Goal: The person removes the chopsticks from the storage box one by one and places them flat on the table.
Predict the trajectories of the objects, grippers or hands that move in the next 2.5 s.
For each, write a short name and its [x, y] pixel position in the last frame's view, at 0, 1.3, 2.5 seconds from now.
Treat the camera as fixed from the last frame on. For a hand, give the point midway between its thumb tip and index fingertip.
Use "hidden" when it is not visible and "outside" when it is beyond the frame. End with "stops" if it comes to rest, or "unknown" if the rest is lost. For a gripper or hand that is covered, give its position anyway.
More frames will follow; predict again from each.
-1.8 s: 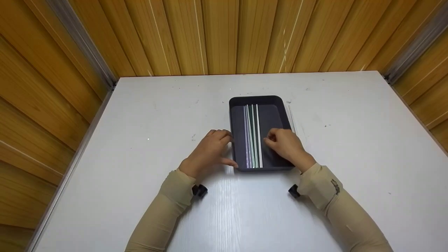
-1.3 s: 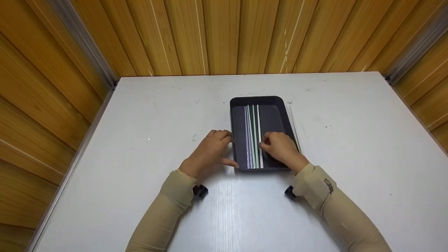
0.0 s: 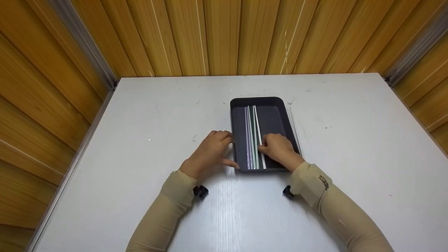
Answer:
white chopstick: [260, 137] [262, 137] [273, 134]
right hand: [266, 151] [269, 150] [280, 146]

